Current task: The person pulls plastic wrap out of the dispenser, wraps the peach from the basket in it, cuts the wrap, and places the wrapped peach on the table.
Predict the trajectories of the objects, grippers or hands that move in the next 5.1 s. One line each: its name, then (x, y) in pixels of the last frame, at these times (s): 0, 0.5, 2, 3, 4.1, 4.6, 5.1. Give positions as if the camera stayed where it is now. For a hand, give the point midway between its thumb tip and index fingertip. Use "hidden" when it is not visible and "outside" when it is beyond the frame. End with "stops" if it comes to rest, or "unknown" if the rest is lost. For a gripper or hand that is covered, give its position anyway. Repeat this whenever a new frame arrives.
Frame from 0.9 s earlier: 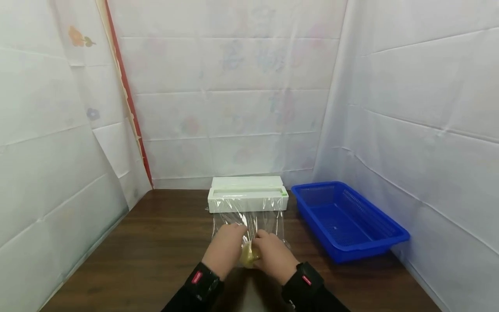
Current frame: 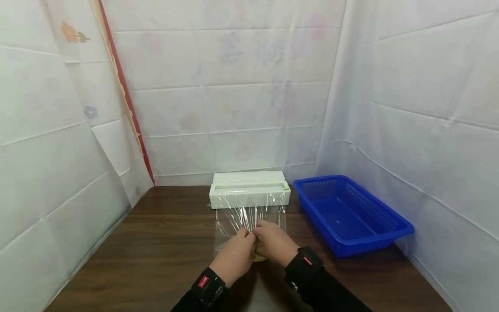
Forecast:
yellow-pink peach: (257, 250) (256, 250) (257, 238) (254, 237) (249, 232) (249, 228) (254, 223)
clear plastic wrap sheet: (250, 224) (250, 223) (252, 218) (251, 216) (251, 210) stops
left hand: (248, 247) (246, 246) (251, 242) (247, 235) (244, 232) (244, 227) (244, 228)
right hand: (250, 247) (247, 245) (249, 232) (246, 227) (246, 229) (243, 226) (247, 222)

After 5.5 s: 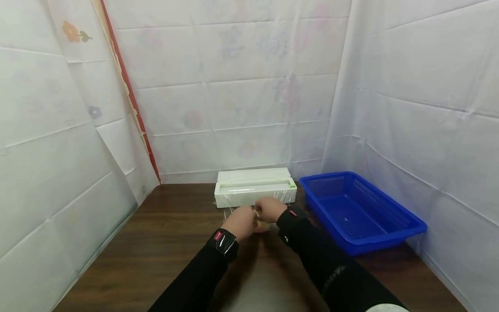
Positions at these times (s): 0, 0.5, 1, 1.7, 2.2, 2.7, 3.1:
yellow-pink peach: (260, 219) (259, 218) (261, 217) (258, 212) (258, 209) stops
clear plastic wrap sheet: (255, 211) (257, 209) (259, 209) (258, 205) (258, 205) (260, 205) (270, 208)
left hand: (248, 225) (251, 224) (253, 223) (248, 211) (250, 207) stops
right hand: (251, 217) (252, 213) (251, 207) (254, 211) (254, 208) (253, 201) (284, 184)

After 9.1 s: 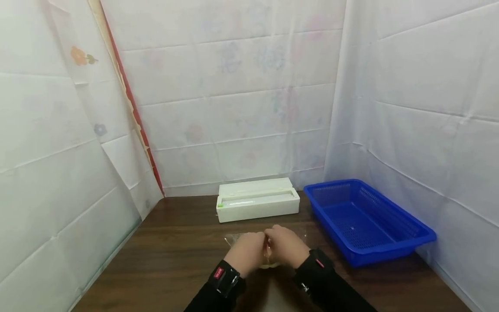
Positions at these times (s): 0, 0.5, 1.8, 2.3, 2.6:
yellow-pink peach: (268, 255) (268, 243) (270, 241) (267, 225) (262, 224)
clear plastic wrap sheet: (267, 248) (274, 248) (273, 242) (272, 224) (264, 226)
left hand: (259, 248) (259, 250) (266, 246) (259, 229) (262, 220)
right hand: (260, 248) (258, 240) (264, 232) (261, 224) (261, 219)

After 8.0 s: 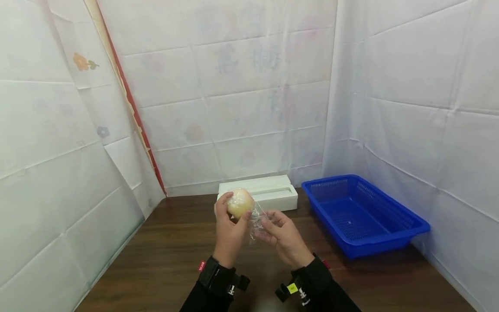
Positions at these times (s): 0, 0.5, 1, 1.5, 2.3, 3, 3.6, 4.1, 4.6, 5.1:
yellow-pink peach: (240, 204) (247, 206) (251, 213) (245, 210) (255, 211) (252, 208) (255, 208) (254, 212) (253, 211) (258, 209)
clear plastic wrap sheet: (252, 215) (257, 212) (262, 215) (256, 211) (255, 211) (252, 208) (255, 208) (254, 212) (253, 211) (258, 209)
left hand: (237, 203) (242, 201) (250, 205) (240, 200) (253, 207) (244, 197) stops
right hand: (253, 219) (255, 218) (257, 211) (255, 210) (257, 195) (247, 197) (247, 196) (238, 212) (240, 204) (246, 201)

